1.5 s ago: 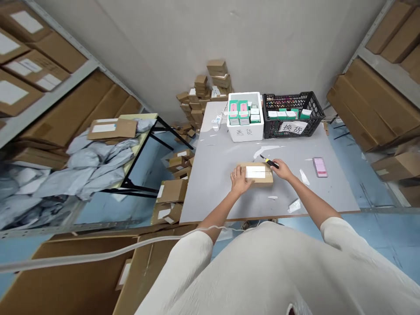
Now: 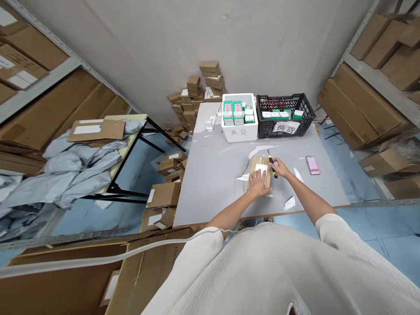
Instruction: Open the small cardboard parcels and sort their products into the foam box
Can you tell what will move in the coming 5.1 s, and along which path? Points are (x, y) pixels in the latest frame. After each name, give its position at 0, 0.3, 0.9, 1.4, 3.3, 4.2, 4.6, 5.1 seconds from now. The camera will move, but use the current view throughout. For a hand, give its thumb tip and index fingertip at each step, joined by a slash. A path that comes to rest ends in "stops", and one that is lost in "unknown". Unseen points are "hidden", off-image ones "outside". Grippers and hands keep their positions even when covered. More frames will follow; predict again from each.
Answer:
small cardboard parcel with white label: (261, 173) (254, 173) (244, 175) (244, 176) (245, 178) (243, 177) (244, 177) (247, 177)
yellow and black utility knife: (272, 163) (273, 164) (269, 169) (267, 171) (269, 178) (268, 177) (273, 171) (265, 169)
left hand: (271, 188)/(265, 170) (259, 191)/(262, 171) (249, 186)/(256, 172) (252, 186)/(256, 175) (253, 187)/(257, 176) (250, 174)/(252, 165) (250, 177)/(249, 168) (239, 187)/(233, 172)
right hand: (270, 163)/(273, 162) (270, 166)/(274, 165) (271, 172)/(272, 175) (269, 170)/(268, 171) (272, 178)/(273, 180) (271, 181)/(267, 175) (275, 176)/(274, 172) (265, 174)/(265, 172)

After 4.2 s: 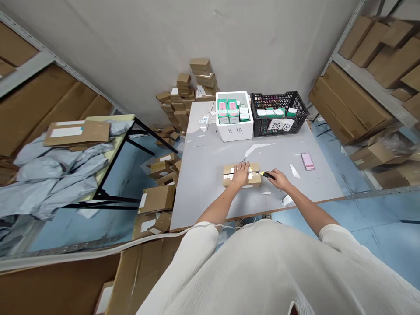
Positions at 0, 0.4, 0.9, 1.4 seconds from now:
small cardboard parcel with white label: (241, 175) (242, 175) (245, 175) (257, 177)
yellow and black utility knife: (266, 174) (270, 168) (263, 167) (279, 168)
left hand: (248, 172)/(249, 163) (248, 175)/(247, 166) (237, 185)/(230, 171) (246, 177)/(239, 165)
right hand: (269, 178)/(265, 172) (273, 173)/(272, 169) (263, 171)/(263, 169) (276, 167)/(278, 168)

